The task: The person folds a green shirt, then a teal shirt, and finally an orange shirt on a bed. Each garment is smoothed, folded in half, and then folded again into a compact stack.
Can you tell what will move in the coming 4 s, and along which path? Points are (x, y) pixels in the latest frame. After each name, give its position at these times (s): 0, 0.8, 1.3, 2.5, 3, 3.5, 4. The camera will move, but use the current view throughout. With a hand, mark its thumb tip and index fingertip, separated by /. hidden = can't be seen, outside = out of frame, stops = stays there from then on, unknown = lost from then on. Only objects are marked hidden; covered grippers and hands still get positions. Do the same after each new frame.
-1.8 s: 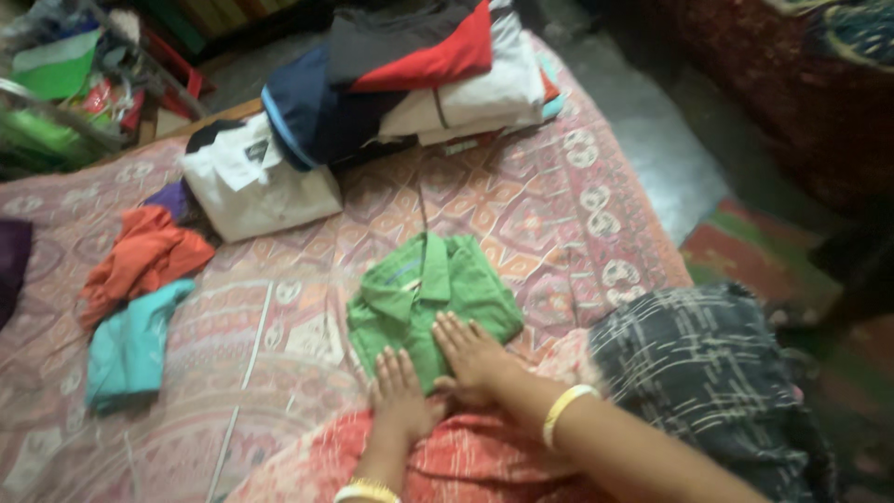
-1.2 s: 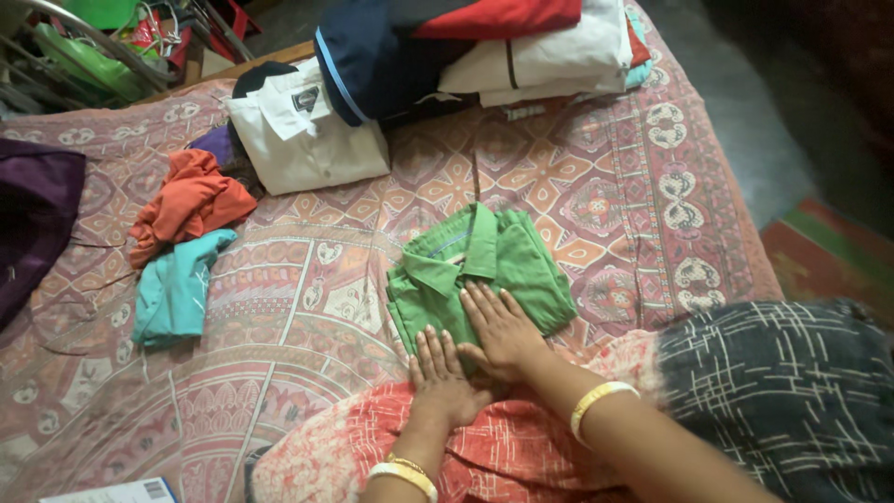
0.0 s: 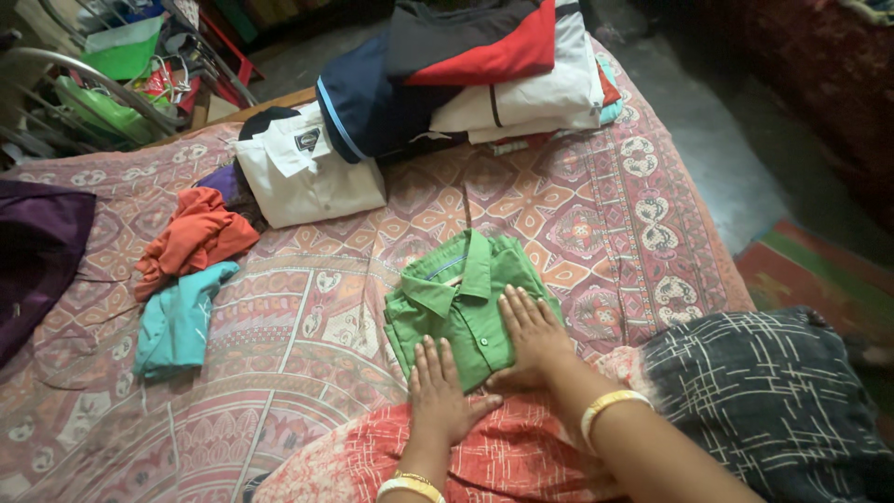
green collared shirt: (469, 310) (471, 303) (504, 295) (297, 126) stops
teal long-sleeved shirt: (180, 321) (180, 321) (180, 321) (180, 321) (180, 321) (180, 335) (349, 324)
left hand: (501, 399)/(437, 340) (486, 411)/(436, 369) (468, 403)/(428, 357) (436, 361)/(423, 355) (417, 388)/(397, 361) (245, 370)/(230, 368) (418, 366)/(427, 357)
right hand: (489, 383)/(504, 294) (526, 309)/(548, 292) (536, 292)/(529, 288) (467, 237)/(470, 205) (491, 348)/(486, 308) (494, 348)/(487, 313) (477, 344)/(471, 307)

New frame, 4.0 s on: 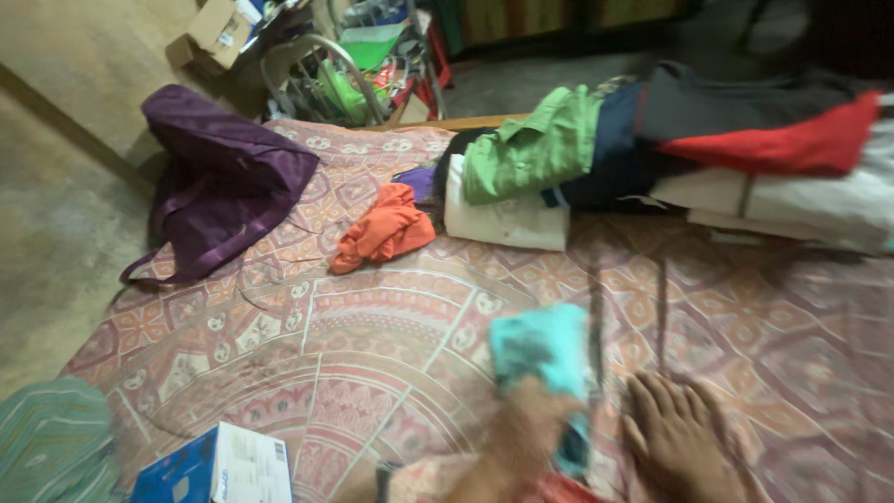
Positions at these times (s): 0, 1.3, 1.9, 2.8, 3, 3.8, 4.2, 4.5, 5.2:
teal long-sleeved shirt: (542, 361) (758, 476) (670, 380) (675, 399) (677, 395) (709, 403) (685, 418) (663, 403) (669, 317)
left hand: (560, 415)/(570, 409) (609, 266)/(603, 258) (426, 176)/(426, 160) (583, 493)/(571, 433) (571, 484)/(570, 445) (458, 436)/(460, 430) (397, 475)/(400, 446) (377, 467)/(398, 435) (546, 415)/(528, 357)
right hand: (628, 419)/(636, 376) (734, 337)/(748, 324) outside (805, 446)/(807, 401) (820, 450)/(813, 401) (816, 406)/(816, 389) (830, 384)/(822, 367) (853, 359)/(848, 351) (787, 423)/(794, 379)

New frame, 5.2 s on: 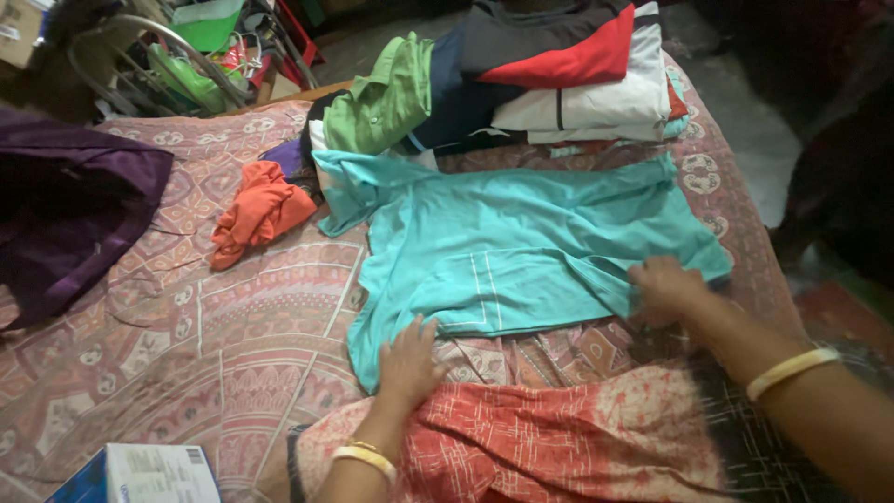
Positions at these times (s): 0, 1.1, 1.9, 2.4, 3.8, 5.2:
teal long-sleeved shirt: (517, 251) (522, 264) (515, 274) (529, 285) (544, 273) (504, 277)
left hand: (452, 367)/(429, 320) (466, 392)/(459, 357) (339, 484)/(339, 473) outside (398, 366)/(368, 350) (390, 339)/(375, 340)
right hand: (638, 319)/(639, 283) outside (681, 301)/(679, 286) (716, 309)/(719, 309) (470, 375)/(481, 350) (362, 125)/(350, 106)

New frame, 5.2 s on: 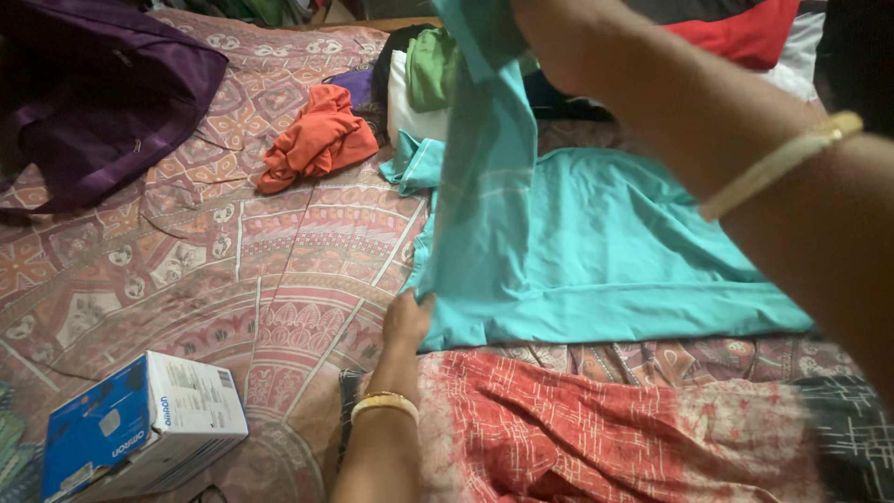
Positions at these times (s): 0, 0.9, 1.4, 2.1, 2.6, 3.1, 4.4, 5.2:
teal long-sleeved shirt: (594, 251) (607, 254) (598, 255) (584, 249) (581, 246) (575, 243) (577, 247) (588, 250)
left hand: (434, 293)/(415, 292) (432, 304)/(409, 296) (409, 303)/(405, 295) (487, 339)/(422, 293) (486, 336)/(421, 290) (487, 336)/(422, 287) (453, 297)/(445, 283) (431, 293)/(428, 292)
right hand: (507, 41)/(496, 15) (734, 229)/(744, 215) (770, 269)/(770, 246) (748, 244)/(751, 237) (766, 237)/(775, 213) (775, 97)/(782, 76) (771, 274)/(756, 263) (799, 274)/(786, 262)

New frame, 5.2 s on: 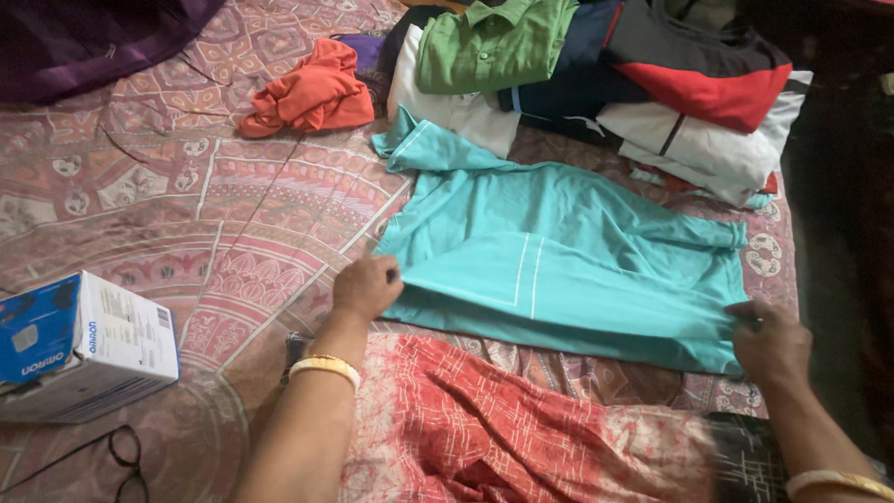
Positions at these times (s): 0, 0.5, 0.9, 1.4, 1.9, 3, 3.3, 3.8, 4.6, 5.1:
left hand: (397, 276)/(394, 274) (402, 248)/(387, 249) (404, 228)/(380, 225) (429, 240)/(409, 213) (384, 189)/(368, 201) (387, 198)/(366, 194) (385, 233)/(368, 239) (389, 241)/(375, 234) (408, 236)/(395, 206) (503, 290)/(498, 254)
right hand: (741, 327)/(731, 314) (618, 310)/(637, 293) (582, 312)/(608, 287) (582, 317)/(607, 291) (583, 320)/(608, 295) (586, 320)/(610, 295) (585, 320)/(610, 295) (587, 320)/(611, 295) (583, 317)/(609, 293) (583, 313)/(611, 290)

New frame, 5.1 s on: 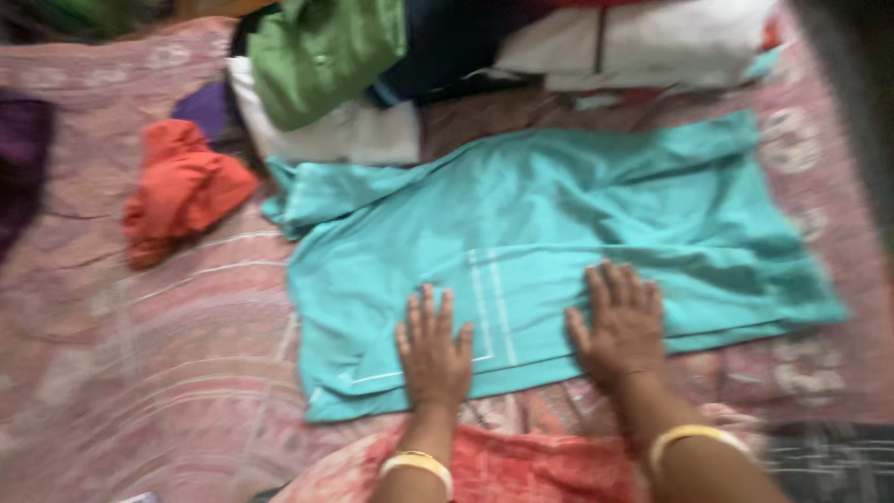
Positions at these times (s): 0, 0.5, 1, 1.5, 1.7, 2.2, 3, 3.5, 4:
teal long-sleeved shirt: (538, 265) (502, 272) (502, 264) (501, 260) (500, 261) (492, 259) stops
right hand: (574, 307)/(596, 264) (591, 299)/(591, 242) (711, 153)/(764, 125) (740, 113)/(772, 90) (736, 118)/(766, 97) (770, 163)/(815, 162) (821, 248)/(845, 254) (737, 228)/(755, 186) (747, 251)/(744, 183)

